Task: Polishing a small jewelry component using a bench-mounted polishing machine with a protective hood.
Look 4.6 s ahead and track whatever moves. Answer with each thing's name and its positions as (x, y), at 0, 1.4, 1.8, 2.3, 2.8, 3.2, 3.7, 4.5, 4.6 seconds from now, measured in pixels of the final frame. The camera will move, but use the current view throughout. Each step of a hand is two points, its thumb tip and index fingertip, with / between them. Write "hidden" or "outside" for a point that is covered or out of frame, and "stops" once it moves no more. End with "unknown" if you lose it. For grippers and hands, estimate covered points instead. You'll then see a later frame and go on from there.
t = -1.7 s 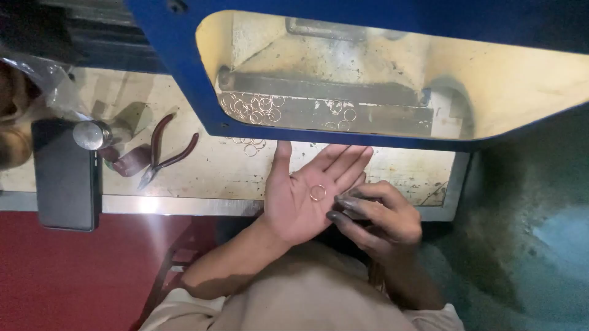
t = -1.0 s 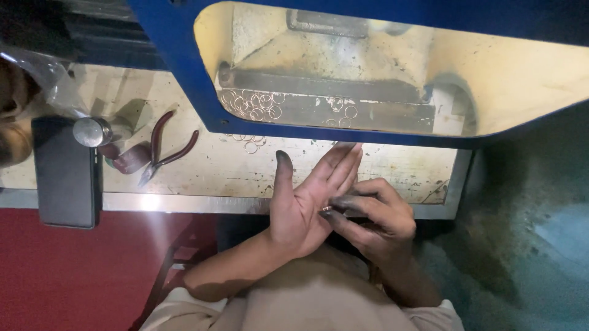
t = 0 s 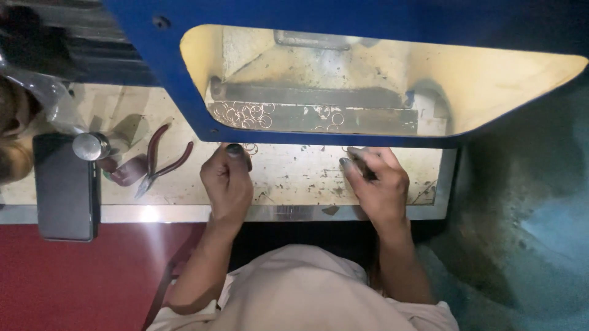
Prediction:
small thin metal ring: hidden (330, 45) (339, 54) (340, 37) (345, 42) (340, 32) (336, 28) (344, 42) (344, 40)
left hand: (230, 145)/(249, 173) (331, 37)/(335, 24) (341, 48)/(346, 35) (344, 31)/(347, 23) (346, 31)/(348, 24) (341, 22)/(341, 18) (329, 25)/(332, 16) (343, 38)/(347, 38) (343, 38)/(347, 37)
right hand: (346, 159)/(352, 150) (322, 62)/(338, 58) (335, 64)/(343, 56) (342, 46)/(347, 48) (343, 45)/(347, 52) (340, 31)/(344, 29) (327, 34)/(335, 30) (351, 46)/(356, 57) (349, 44)/(353, 54)

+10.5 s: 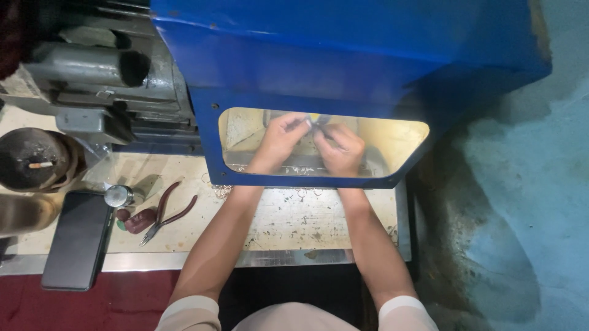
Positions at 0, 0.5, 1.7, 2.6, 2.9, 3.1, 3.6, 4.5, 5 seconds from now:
left hand: (315, 120)/(318, 116) (308, 122)/(311, 119) (306, 127)/(307, 119) (306, 122)/(312, 117) (308, 123)/(313, 119) (308, 123)/(314, 120) (312, 140)/(315, 136) (299, 120)/(303, 114) (267, 108)/(264, 127)
right hand: (314, 127)/(315, 130) (311, 125)/(314, 131) (308, 130)/(316, 123) (311, 122)/(308, 126) (313, 124)/(311, 131) (312, 124)/(311, 131) (317, 133)/(315, 137) (308, 122)/(309, 130) (286, 135)/(290, 135)

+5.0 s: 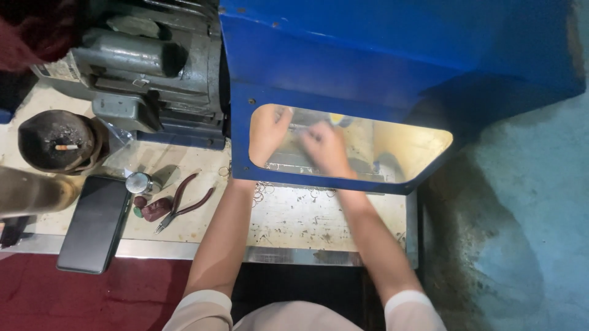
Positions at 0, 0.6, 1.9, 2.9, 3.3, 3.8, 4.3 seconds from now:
left hand: (286, 108)/(282, 126) (318, 180)/(321, 173) (312, 172)/(317, 170) (325, 128)/(332, 122) (330, 134)/(334, 125) (326, 131)/(326, 127) (326, 122)/(330, 117)
right hand: (302, 135)/(305, 136) (319, 117)/(330, 116) (337, 135)/(337, 124) (322, 137)/(326, 132) (331, 141)/(335, 139) (321, 134)/(323, 129) (327, 124)/(328, 124)

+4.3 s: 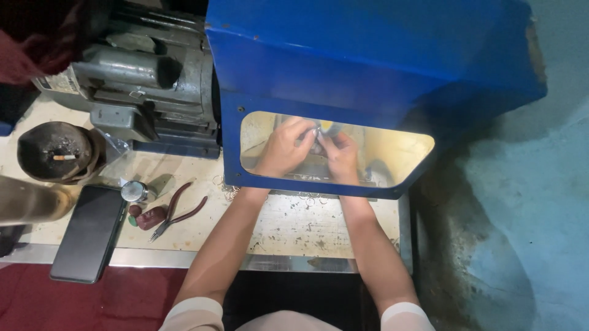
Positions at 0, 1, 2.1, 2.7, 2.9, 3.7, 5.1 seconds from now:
right hand: (316, 133)/(318, 133) (317, 140)/(318, 144) (318, 138)/(322, 141) (327, 139)/(328, 142) (326, 138)/(329, 143) (318, 137)/(319, 139) (326, 139)/(324, 146)

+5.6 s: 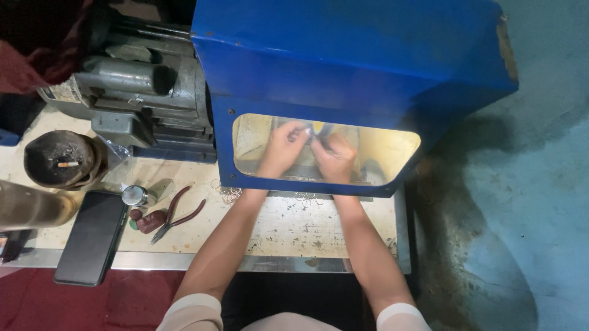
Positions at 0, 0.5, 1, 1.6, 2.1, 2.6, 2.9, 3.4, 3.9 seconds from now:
left hand: (311, 131)/(308, 124) (318, 133)/(317, 132) (309, 128)/(310, 127) (315, 142)/(312, 135) (315, 135)/(313, 130) (311, 133)/(314, 130) (312, 135)/(317, 133) (309, 134)/(311, 134) (310, 132)/(310, 128)

